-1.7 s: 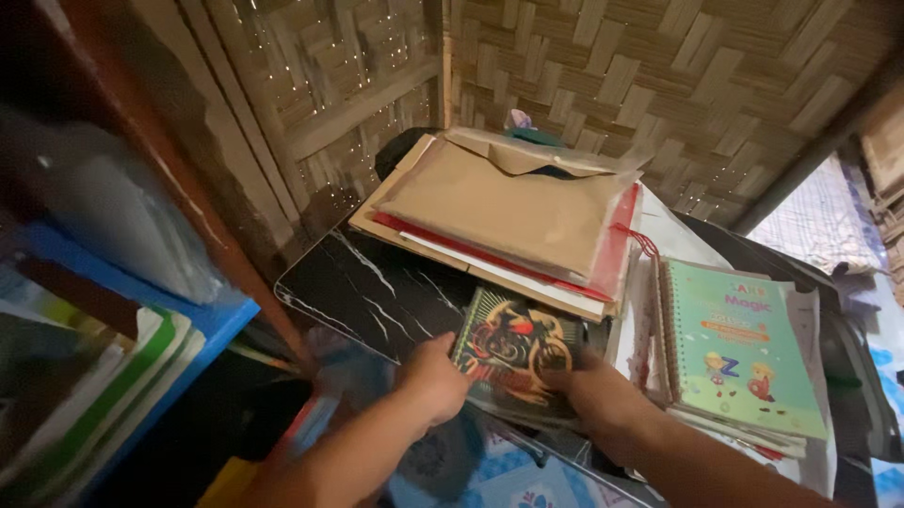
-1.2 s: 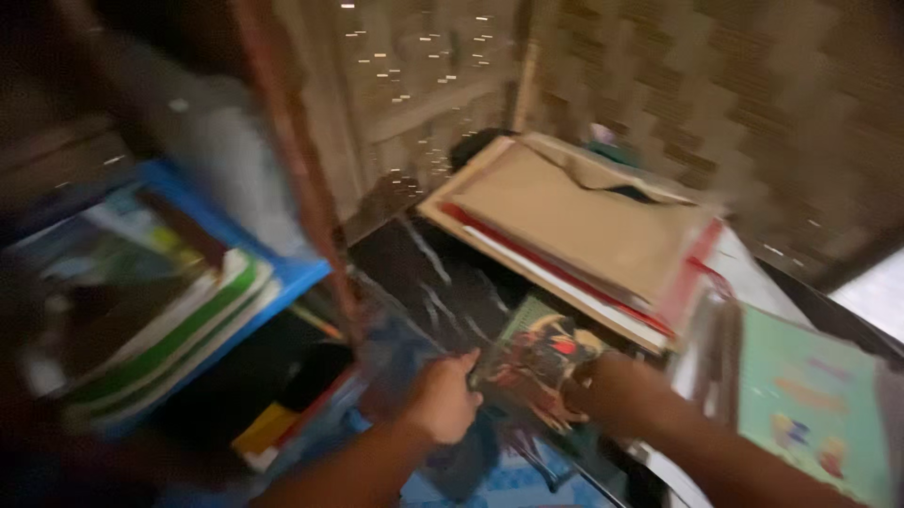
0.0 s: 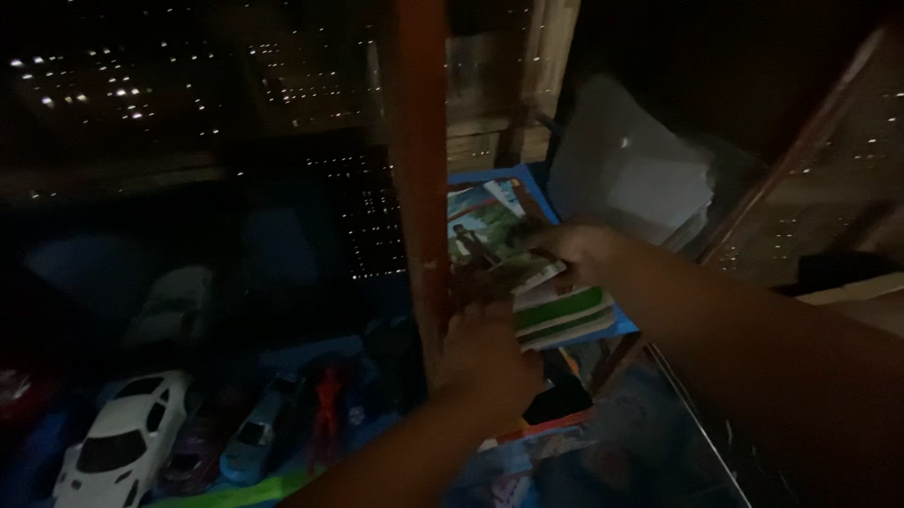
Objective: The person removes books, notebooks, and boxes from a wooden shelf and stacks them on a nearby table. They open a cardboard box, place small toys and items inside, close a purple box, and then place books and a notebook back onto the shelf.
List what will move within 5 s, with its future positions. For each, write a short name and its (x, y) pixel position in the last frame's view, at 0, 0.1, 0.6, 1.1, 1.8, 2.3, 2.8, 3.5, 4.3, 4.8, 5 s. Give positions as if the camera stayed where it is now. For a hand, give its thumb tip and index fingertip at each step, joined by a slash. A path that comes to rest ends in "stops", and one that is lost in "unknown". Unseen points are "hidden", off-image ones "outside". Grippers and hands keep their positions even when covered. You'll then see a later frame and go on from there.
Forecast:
stack of picture books: (497, 247) (494, 243) (497, 240) (499, 240) (509, 243) (515, 240) (763, 292) outside outside outside outside
left hand: (532, 358)/(499, 309) (532, 355)/(499, 296) (532, 361)/(500, 294) (539, 357)/(513, 296) (534, 376)/(508, 308) (542, 386)/(538, 369) (640, 354)/(602, 322) outside outside outside/(806, 459) (691, 442)/(661, 403)
right hand: (515, 245)/(537, 245) (512, 246)/(529, 234) (517, 246)/(536, 221) (520, 263)/(539, 266) (541, 248)/(550, 245) (544, 237)/(544, 245) (800, 389)/(784, 353) outside outside outside (781, 426)/(762, 412)

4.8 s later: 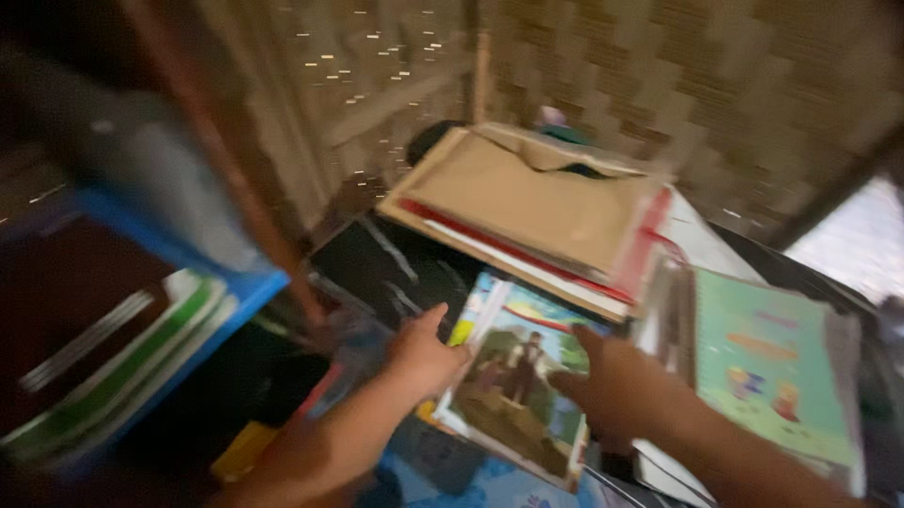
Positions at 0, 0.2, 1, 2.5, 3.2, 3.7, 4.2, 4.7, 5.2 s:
brown notebook: (78, 303) (78, 303) (153, 280) (291, 305) (706, 366) (759, 354) (746, 465) stops
bright green notebook: (120, 370) (120, 370) (187, 336) (371, 442) outside (604, 274) (753, 308) (780, 346) (781, 379)
worn dark green notebook: (138, 388) (138, 388) (203, 351) hidden outside (539, 372) (730, 442) (646, 265) (694, 267)
left hand: (470, 350)/(440, 305) (332, 368)/(310, 349) (86, 480)/(72, 444) (159, 375)/(262, 340) (612, 284)/(622, 324) (575, 226)/(562, 242) (650, 215)/(648, 255) (588, 204)/(573, 224) (605, 202)/(593, 229)
right hand: (558, 383)/(583, 340) (344, 319)/(349, 311) (144, 313)/(189, 264) (384, 332)/(389, 291) (828, 376)/(801, 381) (865, 372)/(841, 372) (848, 320)/(811, 332) (876, 360)/(867, 364) (838, 382)/(839, 388)

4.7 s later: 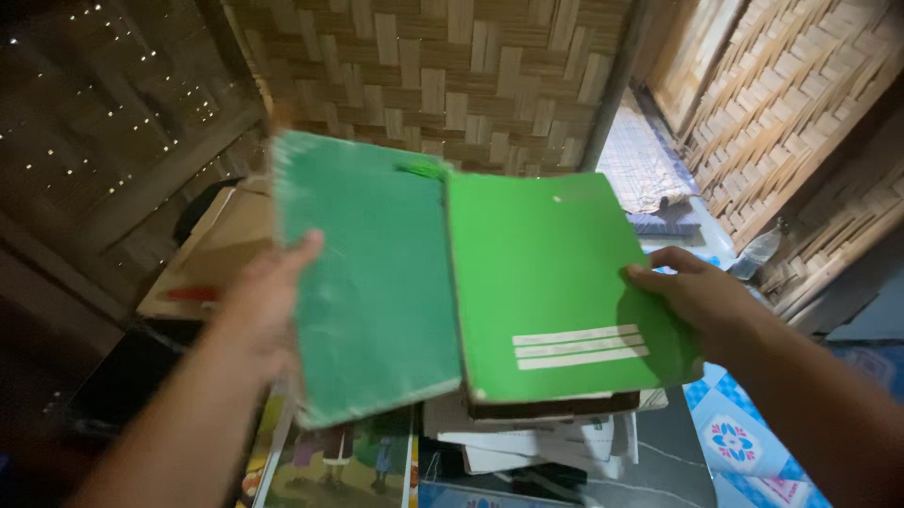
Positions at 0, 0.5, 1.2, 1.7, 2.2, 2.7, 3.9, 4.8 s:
bright green notebook: (562, 286) (584, 311) (571, 408) hidden hidden hidden hidden hidden
worn dark green notebook: (367, 279) (422, 262) (561, 308) (544, 311) (520, 317) stops
left hand: (317, 233)/(335, 250) (338, 224)/(366, 244) (471, 305)/(464, 292) (477, 337)/(466, 327) (363, 391)/(375, 394) outside outside outside
right hand: (633, 269)/(634, 272) (625, 295)/(633, 297) (643, 276)/(629, 270) (629, 331)/(627, 341) (476, 240)/(490, 223) outside outside (98, 452)/(133, 405)

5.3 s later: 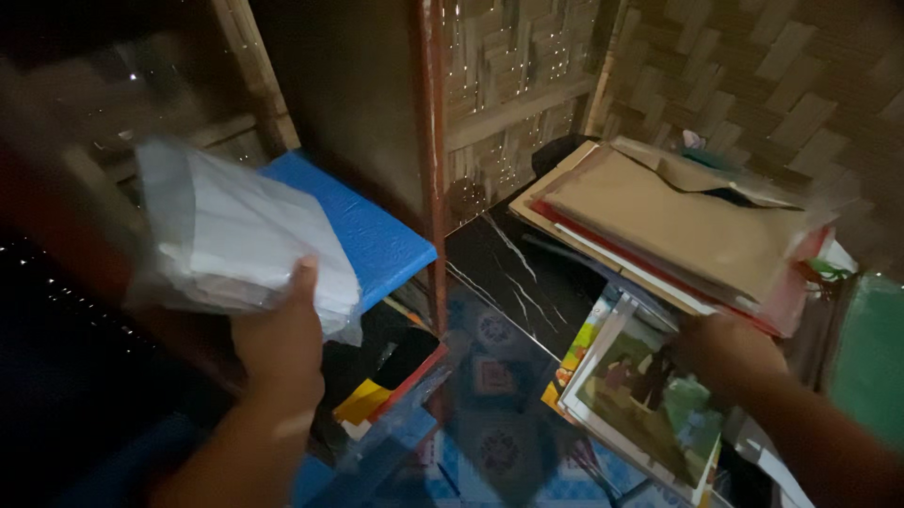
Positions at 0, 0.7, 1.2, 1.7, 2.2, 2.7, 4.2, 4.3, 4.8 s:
plastic-wrapped white paper pack: (243, 237) (354, 231) (470, 337) (607, 311) (554, 290) (547, 287) (565, 255) stops
thin bluish plastic packet: (607, 278) hidden hidden hidden (728, 319) stops
left hand: (308, 265)/(261, 255) (409, 362)/(359, 311) (364, 377)/(415, 359) (543, 309)/(555, 316) (540, 283)/(530, 299) (539, 288)/(528, 311) outside outside (335, 424)/(363, 434)
right hand: (693, 369)/(691, 360) (460, 217)/(418, 242) (536, 332)/(510, 308) (682, 283)/(678, 268) (623, 280)/(602, 264) (597, 286)/(591, 280) (420, 383)/(430, 388) (398, 385)/(405, 403) (379, 340)/(370, 352)

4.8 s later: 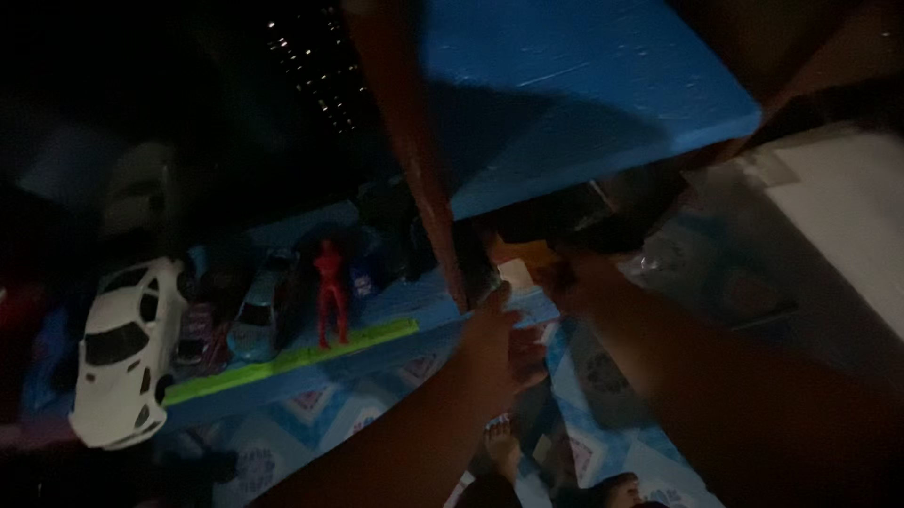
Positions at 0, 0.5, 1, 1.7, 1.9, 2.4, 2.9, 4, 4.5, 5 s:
small black packet: hidden hidden hidden (589, 142) (600, 178) (616, 294) (767, 287) outside outside outside
plastic pack of colored paper: (544, 233) (562, 260) (546, 240) (584, 266) (592, 295) (594, 432) (687, 498) outside outside outside
red and green cardboard box: (544, 275) (562, 306) (580, 324) (595, 376) (581, 416) outside outside outside outside outside
left hand: (506, 292)/(519, 315) (504, 255)/(501, 270) (509, 271)/(516, 293) (539, 327)/(524, 339) (547, 365)/(523, 385) (545, 497)/(502, 467) outside outside outside outside
right hand: (563, 230)/(544, 239) (568, 290)/(548, 288) (668, 245)/(660, 261) (656, 287)/(650, 315) (677, 344)/(677, 369) outside outside outside unknown

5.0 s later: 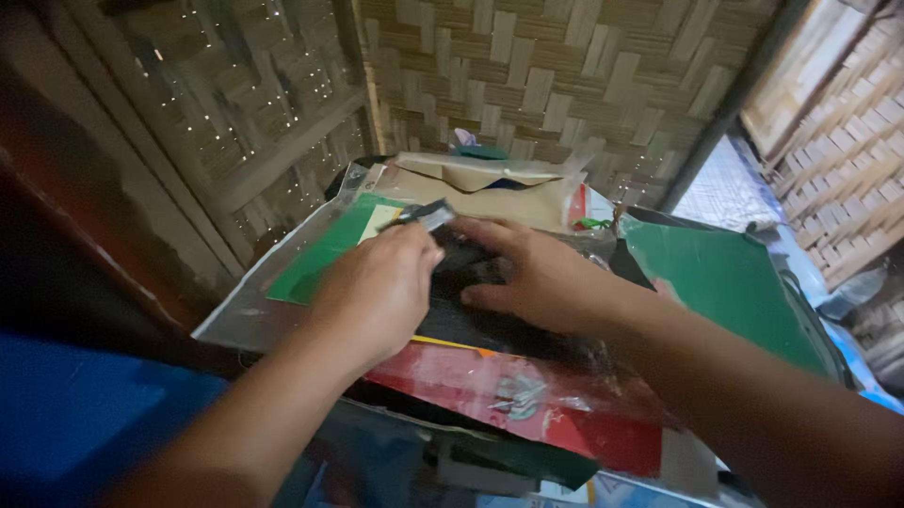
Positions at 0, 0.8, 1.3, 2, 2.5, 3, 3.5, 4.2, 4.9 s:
small black packet: (421, 219) (784, 212) (739, 218) hidden hidden hidden hidden hidden hidden
plastic pack of colored paper: (466, 289) (466, 289) (466, 289) (466, 289) (518, 293) (632, 297) (726, 326) (733, 349) (733, 349)
red and green cardboard box: (501, 402) (501, 402) (501, 402) (501, 402) (501, 402) (501, 402) (501, 402) (462, 308) (467, 304)
left hand: (438, 252)/(425, 253) (468, 341)/(440, 310) (468, 329)/(442, 310) (474, 323)/(457, 307) (564, 455)/(550, 333) (566, 329)/(537, 273) (440, 457)/(495, 290) (494, 169)/(517, 157) (438, 189)/(433, 93)
right hand: (464, 297)/(445, 213) (811, 207)/(802, 207) (762, 224)/(764, 226) (568, 189)/(563, 181) (560, 204)/(563, 212) (725, 244)/(725, 265) (853, 355)/(845, 354) (829, 358)/(858, 328) (621, 262)/(639, 219)

